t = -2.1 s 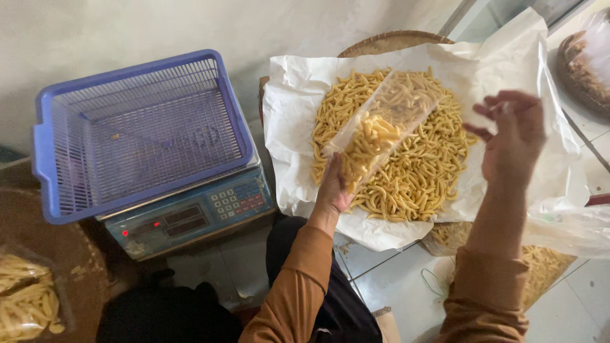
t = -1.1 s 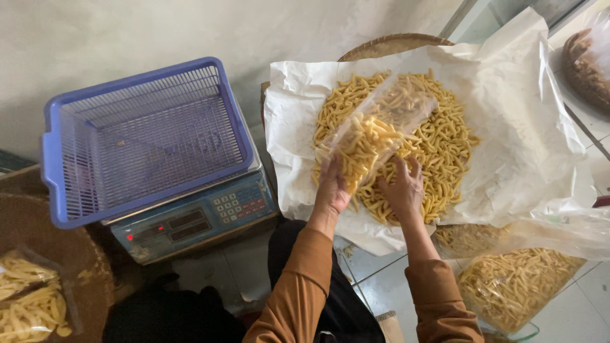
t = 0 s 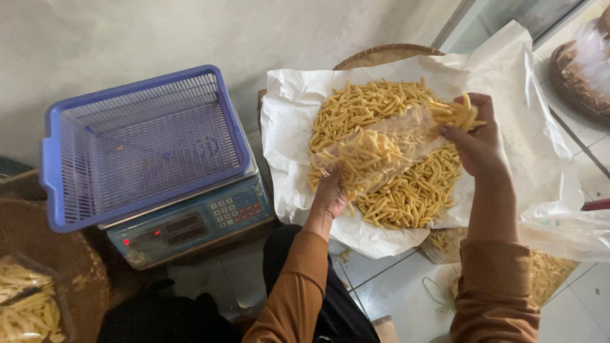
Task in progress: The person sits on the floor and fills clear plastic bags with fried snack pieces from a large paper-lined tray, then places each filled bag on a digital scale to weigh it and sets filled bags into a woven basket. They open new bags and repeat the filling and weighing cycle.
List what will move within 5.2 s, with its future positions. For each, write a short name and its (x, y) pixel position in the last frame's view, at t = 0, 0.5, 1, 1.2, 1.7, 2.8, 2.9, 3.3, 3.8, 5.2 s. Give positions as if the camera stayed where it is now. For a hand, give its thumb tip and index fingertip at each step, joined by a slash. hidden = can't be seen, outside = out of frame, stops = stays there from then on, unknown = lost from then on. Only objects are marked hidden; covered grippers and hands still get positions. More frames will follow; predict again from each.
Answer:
clear plastic snack bag: (375, 154) (373, 154) (375, 150) (374, 159) (376, 146) (385, 157) (384, 156) (384, 157) (385, 152) (192, 162)
handful of yellow fried snack sticks: hidden hidden hidden hidden hidden (485, 109) (455, 119) (432, 131) hidden hidden
left hand: (340, 159)/(346, 152) (335, 153)/(350, 150) (338, 159)/(359, 153) (351, 164)/(354, 152) (342, 161)/(350, 153) (354, 167)/(356, 153) (354, 168)/(355, 154) (356, 168)/(358, 156) (351, 166)/(358, 155) (262, 218)/(274, 214)
right hand: (442, 129)/(463, 97) (436, 139)/(438, 113) (406, 136)/(401, 105) (402, 148)/(388, 121) (474, 112)/(475, 105) (479, 128)/(486, 99) (457, 135)/(454, 112) (455, 134)/(452, 127) (443, 111)/(453, 90) (183, 137)/(189, 137)

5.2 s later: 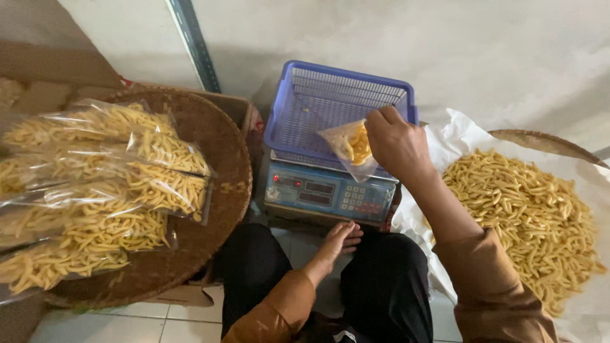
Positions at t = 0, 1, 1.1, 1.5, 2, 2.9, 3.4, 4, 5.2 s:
clear plastic snack bag: (351, 145) (351, 141) (351, 141) (351, 141) (351, 141) (305, 91) (166, 70) (160, 117) (176, 124)
left hand: (353, 221)/(360, 224) (367, 231)/(370, 236) (368, 232)/(371, 237) (368, 234)/(369, 237) (348, 207)/(348, 192) (293, 54)/(285, 64) (128, 43)/(126, 58) (145, 103)/(118, 86) (446, 303)/(462, 290)
right hand: (369, 123)/(374, 125) (439, 175)/(457, 168) (444, 193)/(460, 191) (415, 219)/(425, 211) (430, 211)/(437, 208) (420, 205)/(424, 205) (421, 207)/(424, 208) (420, 208)/(422, 209) outside

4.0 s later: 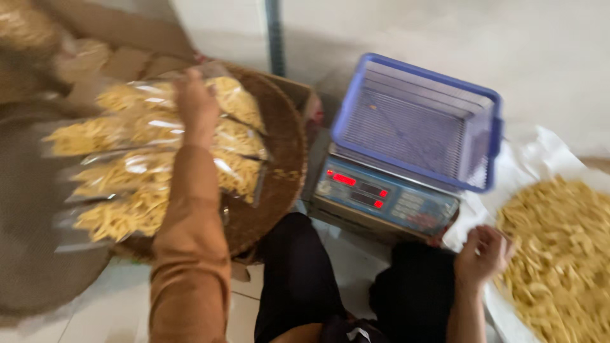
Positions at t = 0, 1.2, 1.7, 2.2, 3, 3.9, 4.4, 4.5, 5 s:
clear plastic snack bag: (227, 95) (370, 147) stops
left hand: (215, 80)/(195, 60) (485, 334)/(507, 325) outside (484, 342)/(497, 333) outside outside outside outside outside
right hand: (476, 229)/(478, 230) outside outside outside outside outside (554, 340)/outside outside outside

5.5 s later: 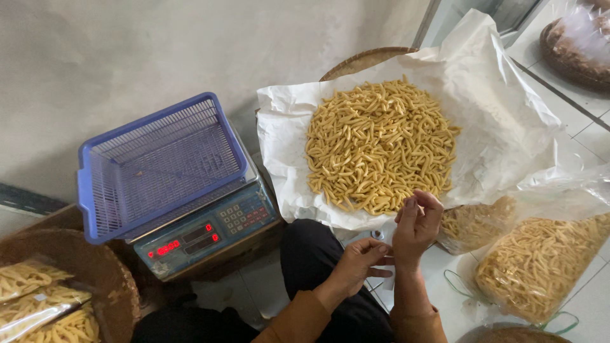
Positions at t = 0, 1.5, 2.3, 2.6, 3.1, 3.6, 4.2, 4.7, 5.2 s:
clear plastic snack bag: hidden hidden hidden hidden hidden hidden (403, 195) (382, 177) (383, 181)
left hand: (382, 246)/(389, 249) (384, 251)/(390, 252) (384, 250)/(390, 253) (384, 250)/(389, 254) (383, 251)/(386, 257) (390, 254)/(396, 252) (408, 266)/(421, 252) (379, 217)/(384, 200) (397, 235)/(399, 221)
right hand: (411, 202)/(418, 195) (400, 211)/(404, 207) (401, 211)/(404, 207) (400, 211)/(404, 206) (398, 211)/(402, 207) (399, 210)/(404, 205) (533, 307)/(528, 312) (412, 243)/(416, 227) (411, 232)/(413, 208)

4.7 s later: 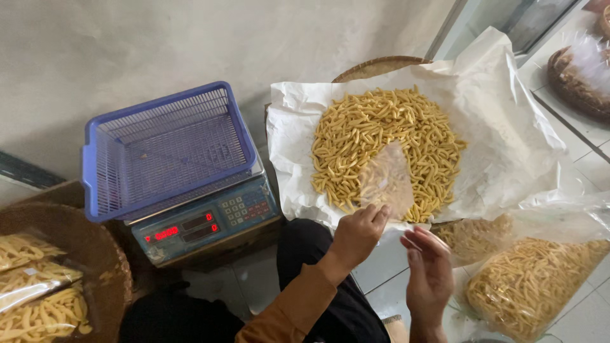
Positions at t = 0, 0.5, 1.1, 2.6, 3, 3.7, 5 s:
clear plastic snack bag: (386, 183) (386, 188) (422, 195) (351, 170) (347, 165) (353, 157) (361, 156)
handful of yellow fried snack sticks: hidden hidden hidden hidden hidden (416, 143) (413, 124)
left hand: (379, 223)/(386, 206) (395, 242)/(399, 229) (401, 250)/(385, 214) (289, 165)/(312, 153) (285, 166)/(308, 153) (290, 161)/(317, 147) (297, 158)/(321, 147)
right hand: (411, 251)/(416, 236) (409, 241)/(412, 217) (429, 201)/(414, 179) (464, 159)/(464, 146) (387, 115)/(409, 100) (398, 138)/(414, 126) (434, 121)/(430, 111)

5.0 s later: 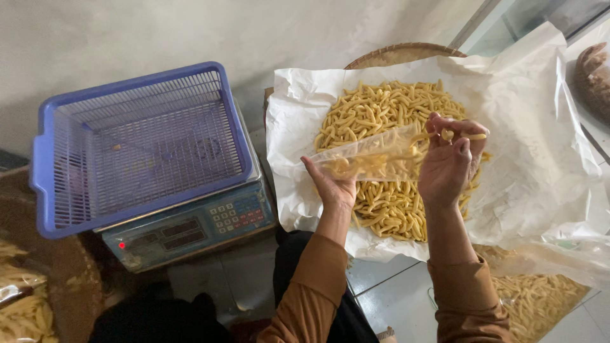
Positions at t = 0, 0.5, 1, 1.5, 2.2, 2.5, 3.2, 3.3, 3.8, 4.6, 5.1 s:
clear plastic snack bag: (370, 158) (364, 159) (347, 155) (347, 157) (360, 159) (360, 156) (382, 152) (385, 150) (395, 162) (382, 158) (381, 155)
handful of yellow fried snack sticks: (440, 138) (344, 165) (325, 164) (324, 166) (333, 166) (333, 165) hidden hidden hidden hidden hidden
handful of yellow fried snack sticks: hidden hidden hidden (397, 147) (457, 117) (420, 133) (379, 154) hidden hidden hidden hidden
left hand: (298, 156)/(325, 141) (295, 157)/(326, 144) (277, 161)/(309, 142) (278, 161)/(308, 147) (288, 157)/(317, 148) (288, 163)/(318, 147) (325, 149)/(341, 147) (339, 149)/(353, 148) (362, 169)/(373, 147) (351, 161)/(348, 142) (332, 159)/(339, 146)
right hand: (468, 140)/(462, 124) (410, 152)/(403, 150) (435, 120)/(444, 120) (358, 167)/(380, 138) (454, 127)/(467, 117) (416, 142)/(428, 130) (421, 143)/(412, 116) (425, 135)/(417, 115) (429, 157)/(414, 125) (418, 151)/(398, 124) (418, 154)/(452, 146)

